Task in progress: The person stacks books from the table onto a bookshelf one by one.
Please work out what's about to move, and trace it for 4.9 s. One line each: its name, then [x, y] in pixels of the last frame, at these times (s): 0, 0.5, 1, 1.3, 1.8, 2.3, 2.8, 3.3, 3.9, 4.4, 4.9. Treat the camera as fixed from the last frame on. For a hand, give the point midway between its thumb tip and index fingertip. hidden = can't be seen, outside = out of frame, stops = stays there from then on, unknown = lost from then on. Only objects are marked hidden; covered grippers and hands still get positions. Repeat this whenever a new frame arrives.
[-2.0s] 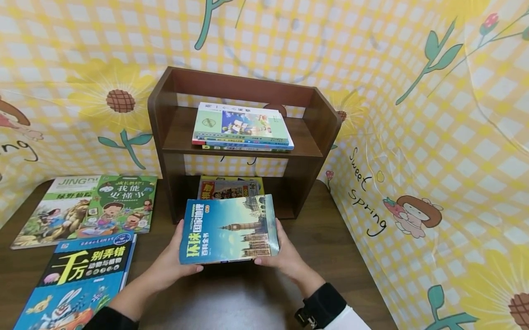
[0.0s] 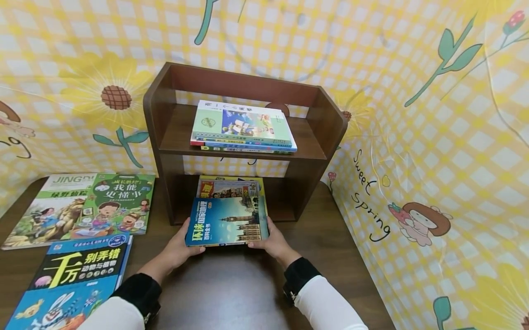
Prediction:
blue geography book with Big Ben cover: [228, 221] [228, 216] [230, 210] [230, 207] [230, 203] [230, 198] [231, 196] stops
left hand: [191, 231] [192, 227] [193, 222] [193, 220] [194, 214] [197, 207] [197, 208] [195, 207] [196, 207] [196, 206] [194, 211]
right hand: [250, 226] [247, 224] [251, 221] [252, 218] [249, 213] unknown

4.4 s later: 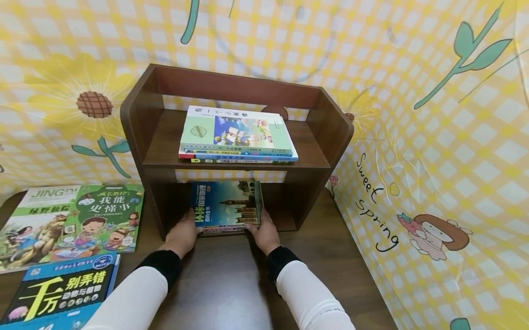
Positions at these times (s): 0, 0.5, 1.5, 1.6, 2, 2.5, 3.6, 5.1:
left hand: [190, 217] [187, 223] [90, 256] [75, 254] [58, 248] [68, 238] unknown
right hand: [247, 213] [253, 220] [237, 261] [238, 265] [238, 289] [237, 295] [237, 294] [216, 292]

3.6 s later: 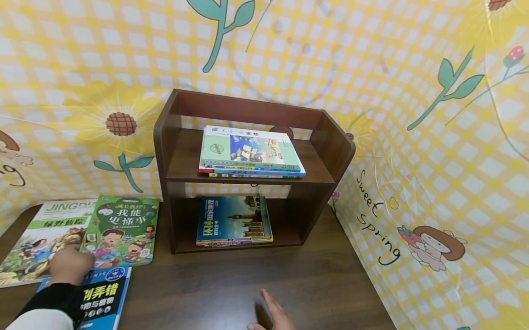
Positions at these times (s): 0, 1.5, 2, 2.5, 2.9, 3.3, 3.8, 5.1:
green book with cartoon children: hidden hidden hidden [179, 300] [206, 288] [222, 284] [235, 291] [242, 308]
right hand: [247, 304] [226, 303] [209, 315] [211, 311] [226, 303] [243, 293] [259, 291] [264, 277]

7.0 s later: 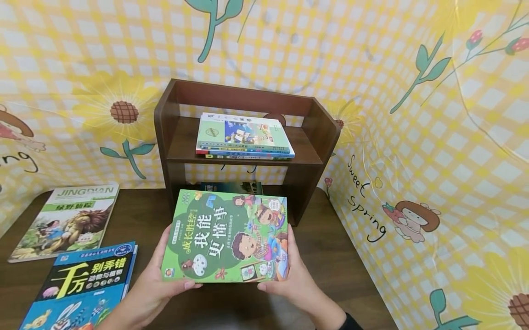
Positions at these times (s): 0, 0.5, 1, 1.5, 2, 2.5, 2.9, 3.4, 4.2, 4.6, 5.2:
green book with cartoon children: [227, 235] [234, 204] [240, 165] [238, 155] [238, 148] [236, 141] [238, 137] [240, 133] [242, 127] stops
left hand: [177, 249] [184, 219] [195, 179] [196, 165] [196, 159] [193, 149] [193, 145] [201, 141] [206, 138] stops
right hand: [266, 248] [276, 217] [276, 177] [271, 165] [271, 160] [270, 152] [270, 149] [271, 143] [272, 137] stops

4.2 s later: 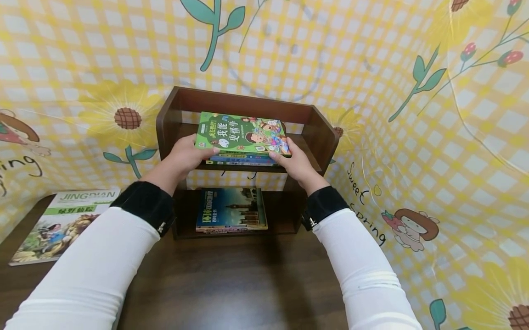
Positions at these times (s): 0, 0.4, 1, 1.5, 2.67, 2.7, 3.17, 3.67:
left hand: [207, 143] [207, 143] [208, 141] [207, 139] [189, 146] [187, 149] [130, 200] [76, 273]
right hand: [271, 143] [271, 142] [271, 141] [271, 140] [279, 153] [279, 157] [273, 221] [251, 265]

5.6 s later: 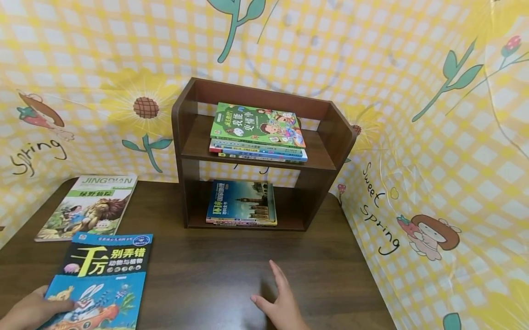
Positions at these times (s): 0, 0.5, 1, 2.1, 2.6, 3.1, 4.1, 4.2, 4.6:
blue book with rabbit driving a carrot car: hidden hidden [196, 260] [229, 259] [237, 259] [248, 268] [247, 288] stops
right hand: [252, 274] [247, 276] [241, 275] [248, 263] [255, 255] [266, 259] [262, 266] stops

